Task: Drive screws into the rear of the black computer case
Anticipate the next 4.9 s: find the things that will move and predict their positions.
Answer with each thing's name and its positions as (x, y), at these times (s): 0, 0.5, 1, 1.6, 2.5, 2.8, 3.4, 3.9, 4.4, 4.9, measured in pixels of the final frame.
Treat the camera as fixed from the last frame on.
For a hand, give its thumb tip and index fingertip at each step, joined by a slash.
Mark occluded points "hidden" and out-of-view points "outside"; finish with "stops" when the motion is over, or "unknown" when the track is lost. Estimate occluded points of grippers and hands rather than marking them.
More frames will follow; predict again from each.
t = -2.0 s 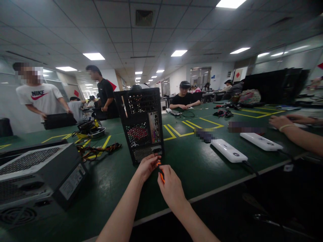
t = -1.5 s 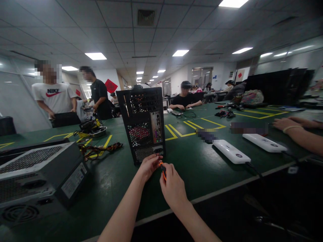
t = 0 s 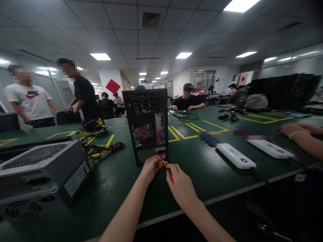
right hand: (170, 172)/(166, 169) (166, 173)/(166, 170) (165, 168)/(164, 170) (163, 169)/(165, 171) (172, 172)/(167, 171) stops

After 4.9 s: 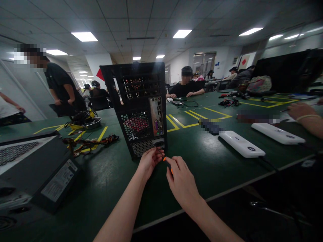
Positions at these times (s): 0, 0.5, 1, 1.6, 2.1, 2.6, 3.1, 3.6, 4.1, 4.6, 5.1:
right hand: (170, 168)/(166, 159) (164, 170)/(156, 160) (169, 171)/(163, 166) (168, 172)/(163, 168) (171, 170)/(165, 161) (169, 171)/(162, 166) (169, 173)/(163, 164) (167, 177)/(163, 170) (166, 175)/(163, 169) (165, 177)/(162, 174) (164, 178)/(158, 172)

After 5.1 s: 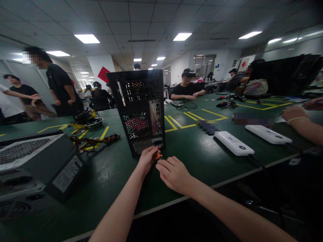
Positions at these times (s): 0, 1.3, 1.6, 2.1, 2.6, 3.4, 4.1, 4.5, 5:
right hand: (161, 171)/(156, 166) (161, 168)/(160, 163) (163, 169)/(161, 165) (162, 168)/(160, 162) (161, 167)/(160, 162) (163, 167)/(162, 165) (161, 167)/(160, 161) (164, 168)/(162, 165) (164, 166)/(162, 164)

